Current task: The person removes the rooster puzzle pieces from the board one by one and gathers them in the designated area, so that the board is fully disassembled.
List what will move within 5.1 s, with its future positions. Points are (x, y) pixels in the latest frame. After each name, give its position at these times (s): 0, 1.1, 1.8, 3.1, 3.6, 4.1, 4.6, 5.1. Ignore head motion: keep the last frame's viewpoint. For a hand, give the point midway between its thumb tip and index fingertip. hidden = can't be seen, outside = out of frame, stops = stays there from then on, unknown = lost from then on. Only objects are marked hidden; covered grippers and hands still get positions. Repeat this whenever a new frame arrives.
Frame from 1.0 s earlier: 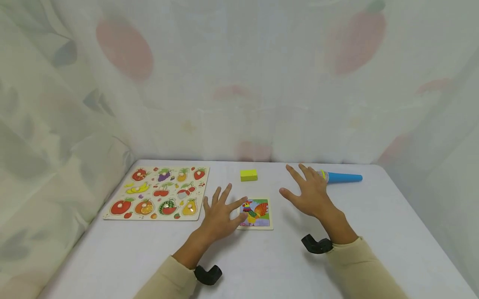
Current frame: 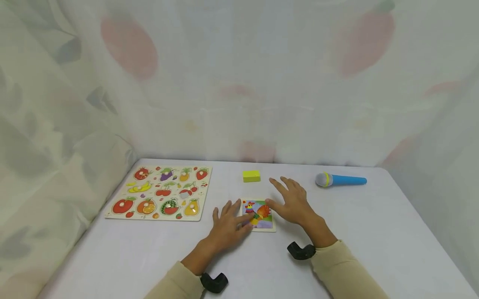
rooster head puzzle piece: (249, 205) (249, 205) (249, 205) (248, 204) (248, 203) (248, 203) (261, 196) (284, 190)
right hand: (263, 191) (245, 201) (243, 207) (244, 203) (244, 204) (243, 203) (257, 196) (281, 191)

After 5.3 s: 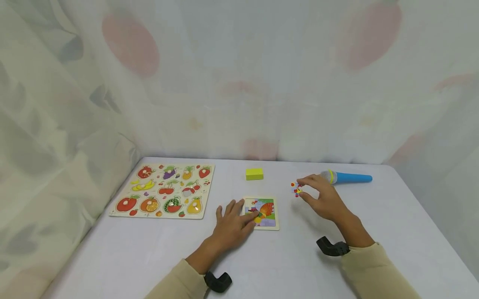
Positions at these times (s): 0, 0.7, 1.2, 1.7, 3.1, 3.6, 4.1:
rooster head puzzle piece: (296, 189) (311, 196) (307, 202) stops
right hand: (294, 189) (310, 197) (306, 202) (309, 196) (258, 187) (252, 197) (251, 206)

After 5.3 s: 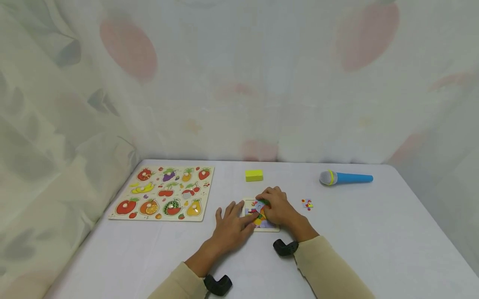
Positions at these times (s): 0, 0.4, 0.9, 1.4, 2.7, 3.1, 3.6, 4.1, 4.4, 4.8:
light blue puzzle piece: (260, 204) (260, 204) (260, 204) (270, 196) (330, 197) (328, 203) stops
right hand: (255, 204) (255, 205) (252, 205) (265, 195) (328, 198) (326, 202) (327, 199) (318, 188) (299, 184) (279, 184)

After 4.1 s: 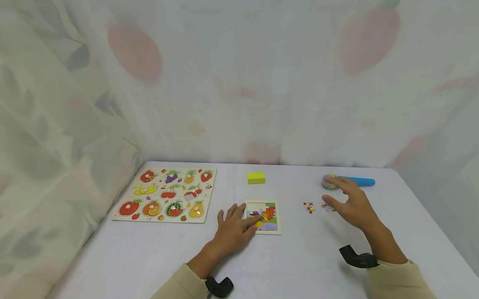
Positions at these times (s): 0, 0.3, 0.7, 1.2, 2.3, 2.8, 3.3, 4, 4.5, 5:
green and red tail puzzle piece: (271, 208) (271, 208) (271, 208) (271, 208) (271, 207) (270, 207) (274, 203) (305, 196) (336, 197) (349, 203)
right hand: (320, 190) (301, 187) (280, 186) (266, 196) (262, 209) (263, 209) (269, 200) (303, 196) (334, 198) (348, 202)

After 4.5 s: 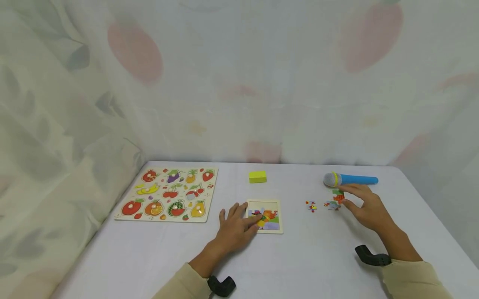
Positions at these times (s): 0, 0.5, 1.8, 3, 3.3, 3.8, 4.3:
green and red tail puzzle piece: (338, 196) (351, 201) hidden (352, 206) stops
right hand: (337, 197) (350, 201) (309, 195) (250, 214) stops

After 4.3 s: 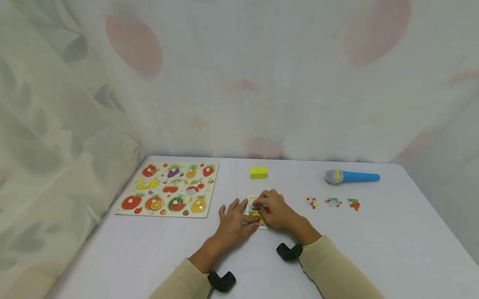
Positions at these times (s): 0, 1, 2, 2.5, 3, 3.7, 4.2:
purple and green puzzle piece: (255, 210) (255, 211) (259, 211) (282, 199) (311, 200) (322, 216) (320, 223)
right hand: (252, 210) (251, 211) (253, 212) (277, 200) (307, 202) (319, 218) (317, 225)

